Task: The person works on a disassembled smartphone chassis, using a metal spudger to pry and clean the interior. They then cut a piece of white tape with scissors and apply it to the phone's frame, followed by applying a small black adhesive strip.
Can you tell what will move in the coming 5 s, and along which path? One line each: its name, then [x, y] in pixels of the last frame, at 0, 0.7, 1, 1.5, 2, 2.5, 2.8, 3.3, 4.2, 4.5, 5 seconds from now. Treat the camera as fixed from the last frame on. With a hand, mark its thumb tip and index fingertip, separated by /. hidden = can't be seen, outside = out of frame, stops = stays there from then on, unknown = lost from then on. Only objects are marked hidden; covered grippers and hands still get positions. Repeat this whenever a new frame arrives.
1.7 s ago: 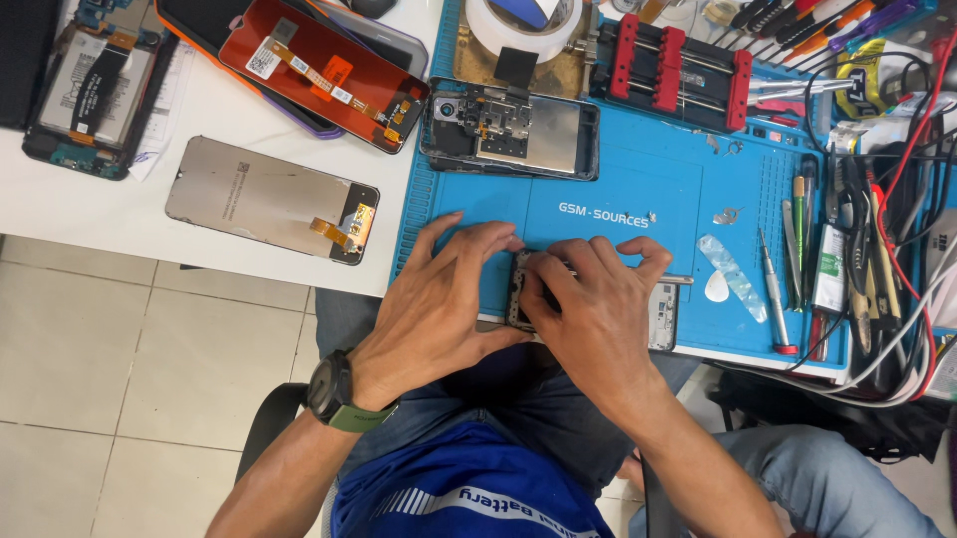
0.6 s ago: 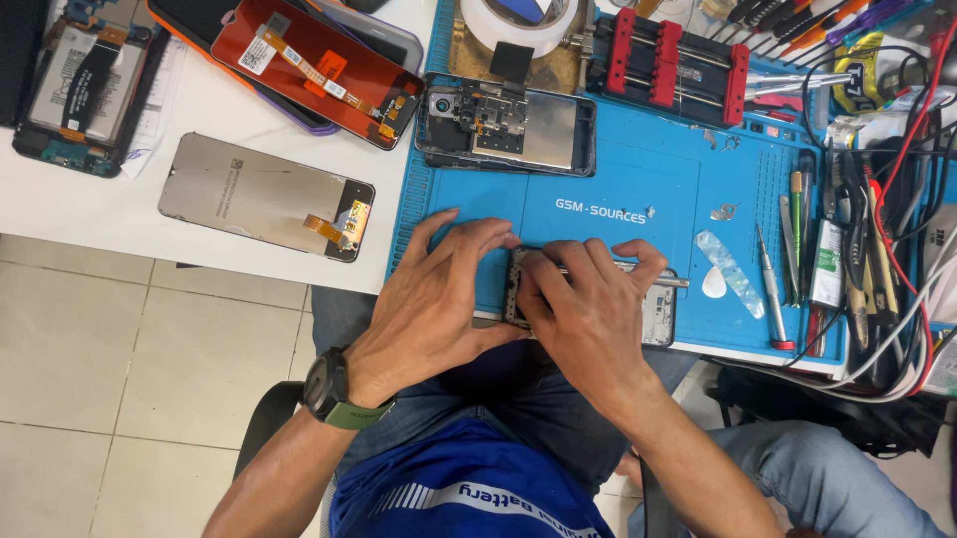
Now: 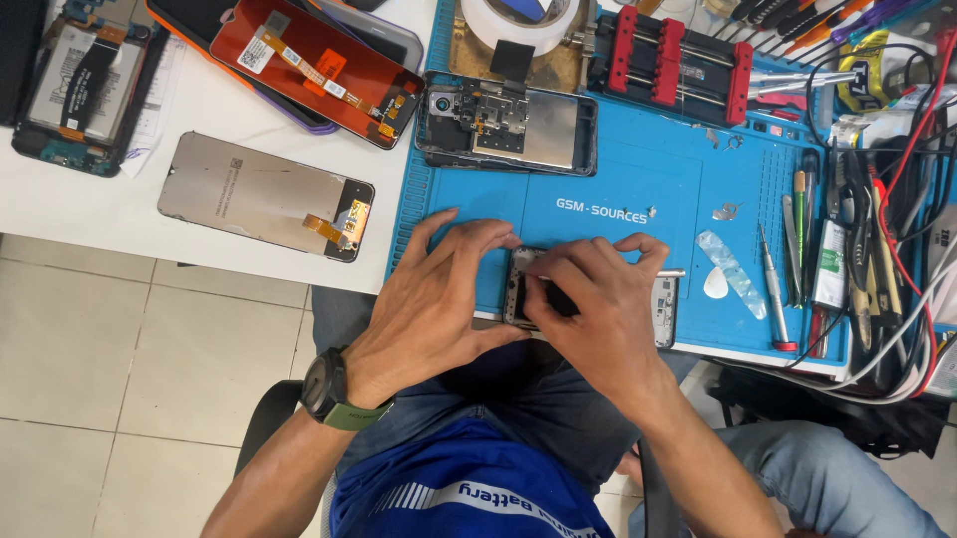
grey smartphone chassis frame: [589, 299] [590, 300] [590, 300] [590, 300] [590, 300] [590, 300] [583, 299] [553, 359] [550, 362] [550, 365] [529, 311]
silver metal spudger knife: [658, 272] [669, 292] [721, 252] [758, 256] [756, 260] [762, 258] [758, 264] hidden hidden hidden [794, 294]
left hand: [535, 337]/[505, 238] [531, 277]/[526, 275] [428, 365]/[415, 360] [483, 295]/[487, 261] [515, 246]/[539, 188] [538, 379]/[539, 209] [554, 353]/[520, 178] [522, 262]/[592, 226] [537, 265]/[587, 236] [538, 266]/[582, 240] [478, 195]/[542, 199]
right hand: [539, 267]/[532, 283] [549, 287]/[545, 289] [680, 231]/[679, 242] [706, 226]/[709, 225] [699, 224]/[699, 221] [710, 220]/[713, 214] [714, 220]/[709, 213] [705, 235]/[689, 232] [611, 286]/[614, 277] [606, 280]/[612, 280] [576, 376]/[581, 276]

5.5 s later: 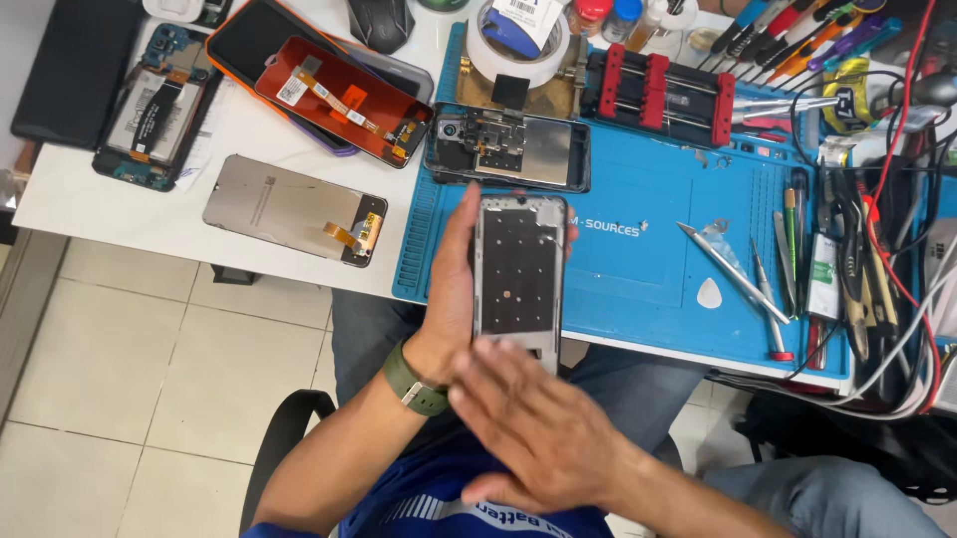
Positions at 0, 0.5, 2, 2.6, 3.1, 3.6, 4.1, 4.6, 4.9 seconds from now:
grey smartphone chassis frame: [519, 287] [501, 261] [638, 269] [582, 285] stops
white tape roll: [517, 42] [517, 42] [517, 42] [517, 42] outside outside outside outside outside
blue pry tool in labelled packet: [519, 24] [519, 24] [519, 24] [519, 24] outside outside outside outside [517, 23]
left hand: [475, 186]/[564, 209] [412, 198]/[460, 163] [665, 331]/[594, 206] [517, 318]/[512, 215] [517, 320]/[512, 214] [515, 320]/[517, 224] [530, 284]/[520, 210] [515, 5]/outside [502, 26]/outside
right hand: [463, 509]/[450, 392] [495, 446]/[518, 379] [713, 268]/[701, 250] [584, 76]/[552, 43] [564, 39]/[549, 10] [549, 24]/[536, 4] outside outside outside

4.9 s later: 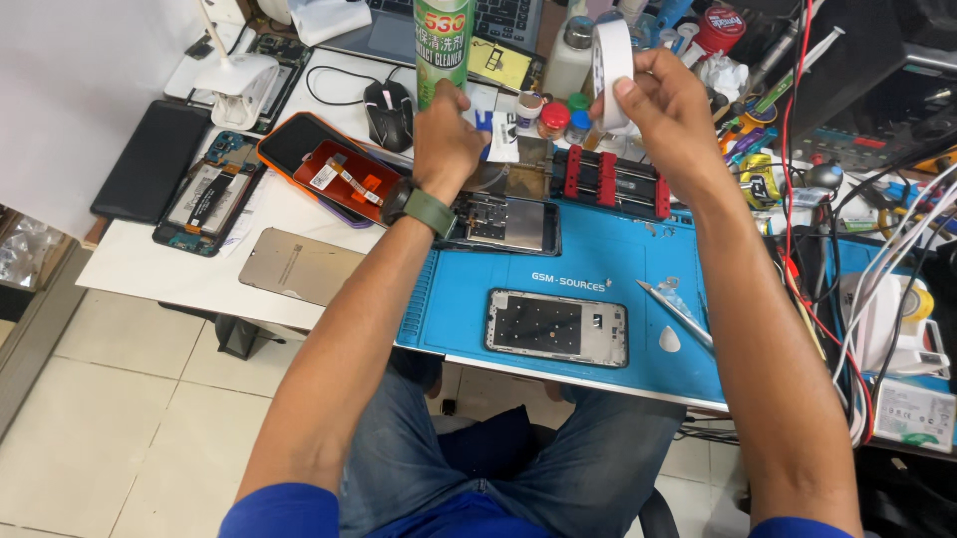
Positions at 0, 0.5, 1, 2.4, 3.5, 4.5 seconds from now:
white tape roll: [612, 72] [593, 255] [581, 333] [533, 493] [519, 516] [549, 406]
left hand: [484, 135]/[467, 109] [546, 249]/[592, 210] [586, 359]/[600, 261] [542, 471]/[533, 473] [517, 447]/[508, 453] [541, 343]/[537, 352]
right hand: [617, 80]/[612, 78] [612, 297]/[589, 261] [610, 342]/[580, 327] [545, 453]/[524, 466] [827, 304]/[820, 291] [761, 328]/[789, 322]

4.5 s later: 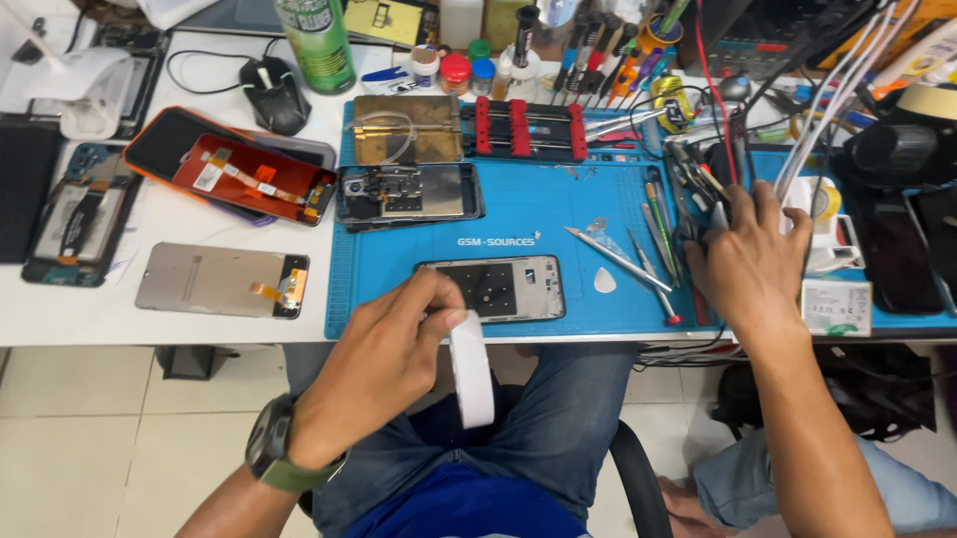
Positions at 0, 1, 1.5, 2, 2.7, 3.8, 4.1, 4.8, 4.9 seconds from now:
white tape roll: [471, 374] [462, 229] [461, 247] [458, 246] [459, 238] [373, 95] [351, 105] stops
black-handled scissors: hidden [603, 223] [587, 222] [586, 223] [584, 221] [656, 203] [642, 218] [565, 277] [564, 278]
small white tape strip: hidden hidden hidden hidden [486, 182] [458, 124] [450, 108] [515, 206] [514, 205]
left hand: [454, 311]/[452, 321] [485, 185]/[481, 182] [472, 209]/[486, 194] [469, 211]/[486, 195] [504, 252]/[480, 179] [384, 148]/[437, 67] [450, 122]/[434, 107] [509, 214]/[469, 121] [507, 213]/[469, 127]
right hand: [688, 251]/[714, 240] [635, 248]/[632, 218] [613, 245]/[615, 223] [608, 246]/[616, 227] [613, 236]/[622, 225] [670, 238]/[685, 232] [633, 260]/[654, 251] [569, 330]/[574, 320] [566, 329]/[578, 318]

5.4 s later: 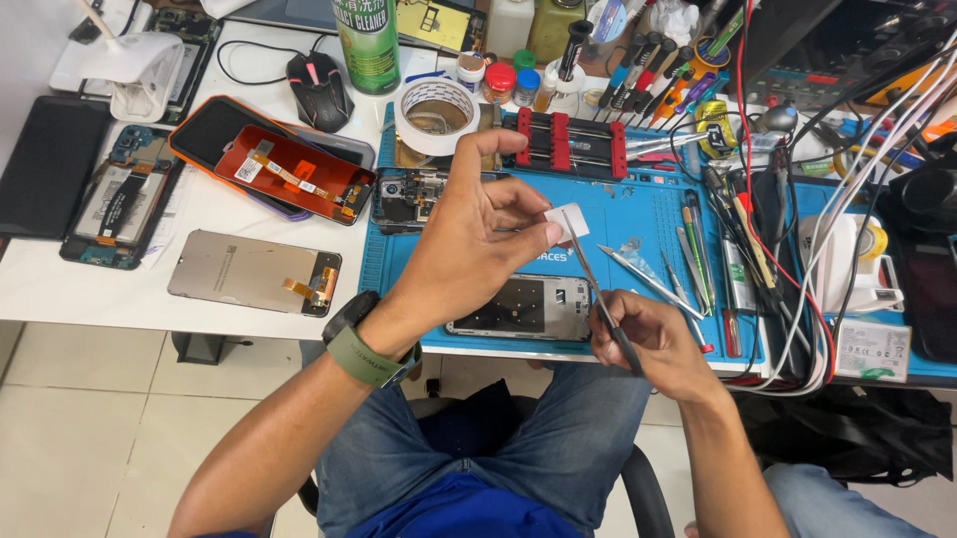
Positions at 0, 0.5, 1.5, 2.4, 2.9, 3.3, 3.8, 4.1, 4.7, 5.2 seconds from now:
black-handled scissors: [601, 299] [592, 296] [691, 252] hidden hidden hidden hidden hidden hidden hidden
small white tape strip: [562, 224] [553, 226] [494, 257] [530, 310] [532, 306] [531, 308] [532, 309] [533, 308] hidden hidden
small white tape strip: hidden hidden [421, 193] [458, 251] [496, 293] [524, 325] [524, 325] [526, 328] [527, 323] [490, 291]
left hand: [558, 231]/[529, 152] [551, 230]/[522, 169] [481, 259]/[481, 258] [518, 321]/[518, 307] [530, 331]/[522, 311] [529, 332]/[520, 316] [528, 332]/[519, 316] [527, 334]/[532, 307] [525, 332]/[523, 308] [506, 332]/[466, 290]
right hand: [598, 348]/[618, 342] [590, 347]/[614, 346] [700, 306]/[719, 296] [544, 306]/[546, 305] [548, 299]/[546, 309] [546, 302]/[545, 310] [546, 302]/[546, 312] [551, 307]/[547, 313] [546, 344]/[545, 306] [507, 287]/[500, 279]

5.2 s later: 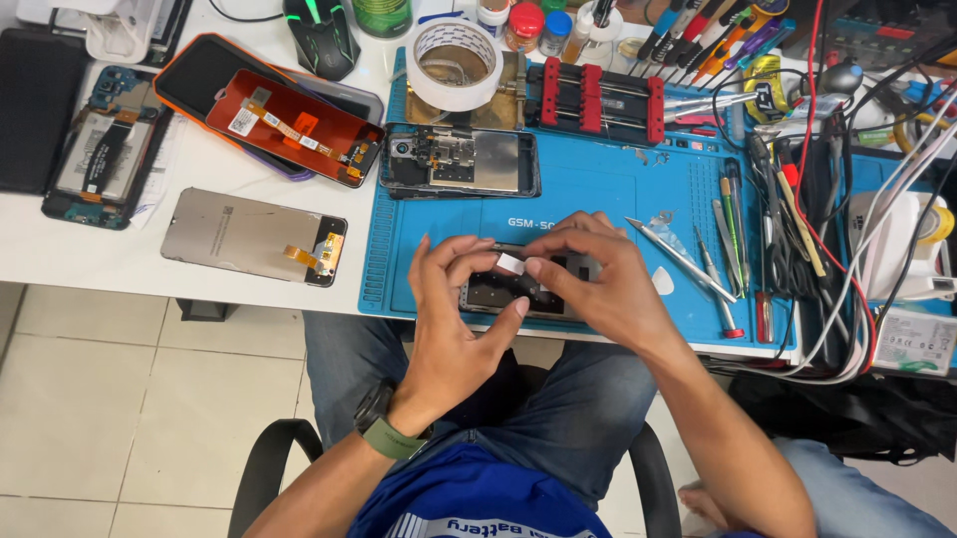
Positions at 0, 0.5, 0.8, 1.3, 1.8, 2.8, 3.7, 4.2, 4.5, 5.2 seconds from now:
grey smartphone chassis frame: [532, 285] [532, 285] [532, 285] [532, 285] [532, 285] [532, 285] [515, 302] [475, 301] [466, 299] [490, 322]
small white tape strip: hidden hidden hidden hidden [556, 287] [556, 287] [540, 298] [487, 327] [480, 324] [499, 348]
small white tape strip: [510, 265] [505, 273] [506, 279] [505, 278] [508, 279] [514, 283] [500, 297] [473, 268] [458, 269] [484, 294]
left hand: [525, 309]/[484, 262] [511, 298]/[492, 257] [519, 307]/[497, 282] [519, 309]/[500, 285] [515, 307]/[499, 278] [493, 332]/[491, 202] [491, 353]/[415, 221] [406, 243]/[487, 209] [391, 255]/[437, 209] [422, 274]/[461, 222]
right hand: [528, 260]/[521, 251] [520, 265]/[520, 273] [516, 270]/[523, 279] [520, 270]/[527, 277] [566, 310]/[519, 296] [611, 306]/[596, 294] [622, 354]/[614, 339] [563, 347]/[559, 335] [520, 417]/[524, 377] [552, 420]/[541, 374]

